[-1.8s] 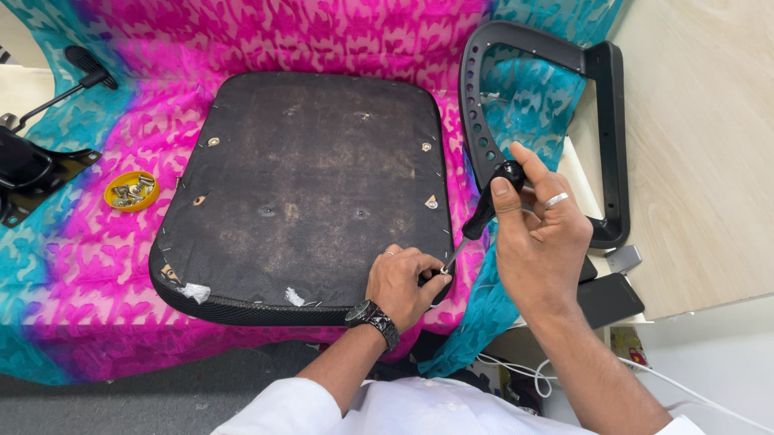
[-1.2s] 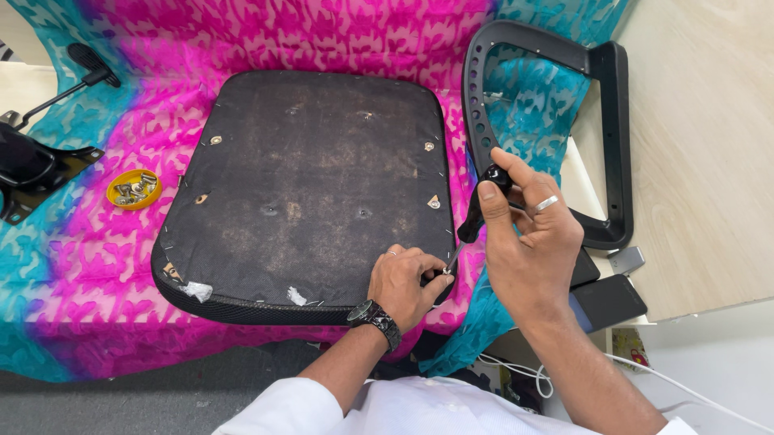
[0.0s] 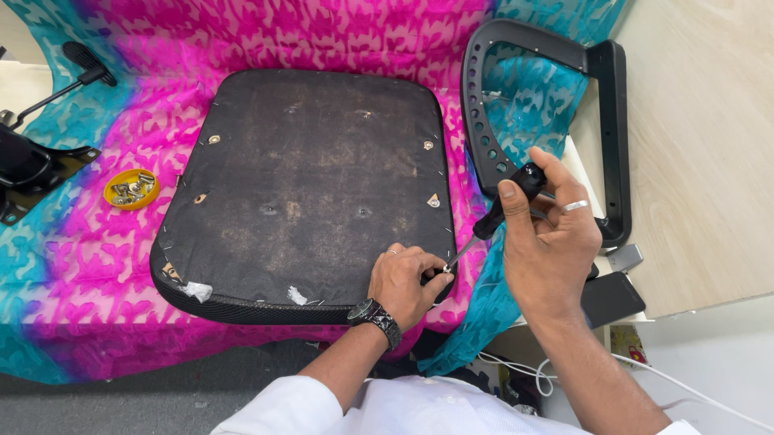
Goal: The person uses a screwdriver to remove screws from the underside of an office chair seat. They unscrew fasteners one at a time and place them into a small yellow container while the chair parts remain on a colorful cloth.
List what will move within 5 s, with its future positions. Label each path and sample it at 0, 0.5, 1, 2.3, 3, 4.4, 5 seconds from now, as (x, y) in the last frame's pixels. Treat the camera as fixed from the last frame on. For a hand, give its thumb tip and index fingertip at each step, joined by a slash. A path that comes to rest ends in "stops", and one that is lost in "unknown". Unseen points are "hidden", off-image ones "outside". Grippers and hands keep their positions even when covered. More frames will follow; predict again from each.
right hand: (504, 189)/(533, 156) (519, 187)/(552, 160) (521, 184)/(543, 161) (517, 180)/(525, 153) (504, 184)/(519, 155) (489, 188)/(512, 155) (507, 179)/(521, 151)

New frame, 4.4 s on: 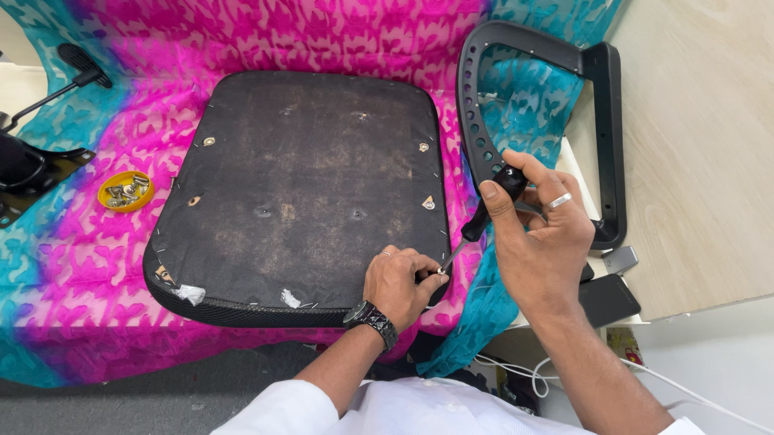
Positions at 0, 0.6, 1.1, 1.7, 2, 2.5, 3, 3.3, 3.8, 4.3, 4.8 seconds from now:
right hand: (484, 189)/(507, 156) (502, 180)/(516, 151) (506, 181)/(523, 151) (508, 185)/(525, 157) (499, 181)/(516, 151) (493, 183)/(511, 158) (496, 189)/(515, 156) (485, 188)/(506, 156) (500, 180)/(520, 151) (503, 180)/(518, 152) (499, 185)/(519, 160)

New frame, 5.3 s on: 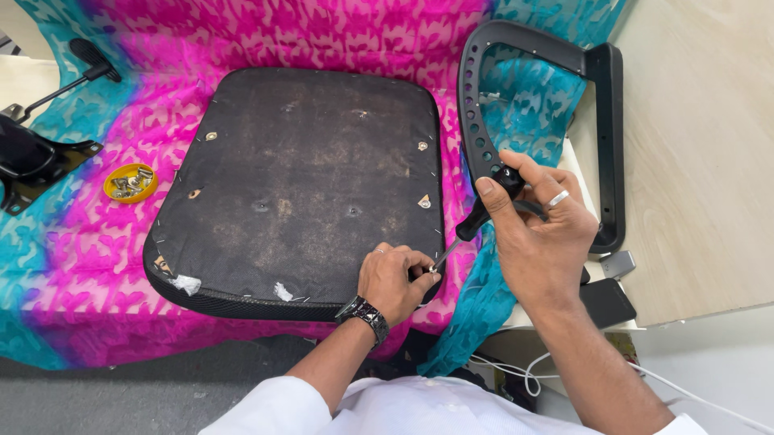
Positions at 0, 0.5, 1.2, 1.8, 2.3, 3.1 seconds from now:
black-handled screwdriver: (476, 219) (486, 220) (466, 218) (449, 217) (445, 219) (439, 215)
left hand: (435, 277)/(428, 272) (437, 278)/(430, 273) (433, 282)/(431, 273) (422, 290)/(426, 275) (419, 298)/(430, 266) (420, 298)/(432, 265)
right hand: (481, 185)/(502, 156) (495, 189)/(509, 159) (474, 181)/(485, 155) (454, 182)/(475, 155) (449, 184)/(473, 159) (440, 181)/(462, 155)

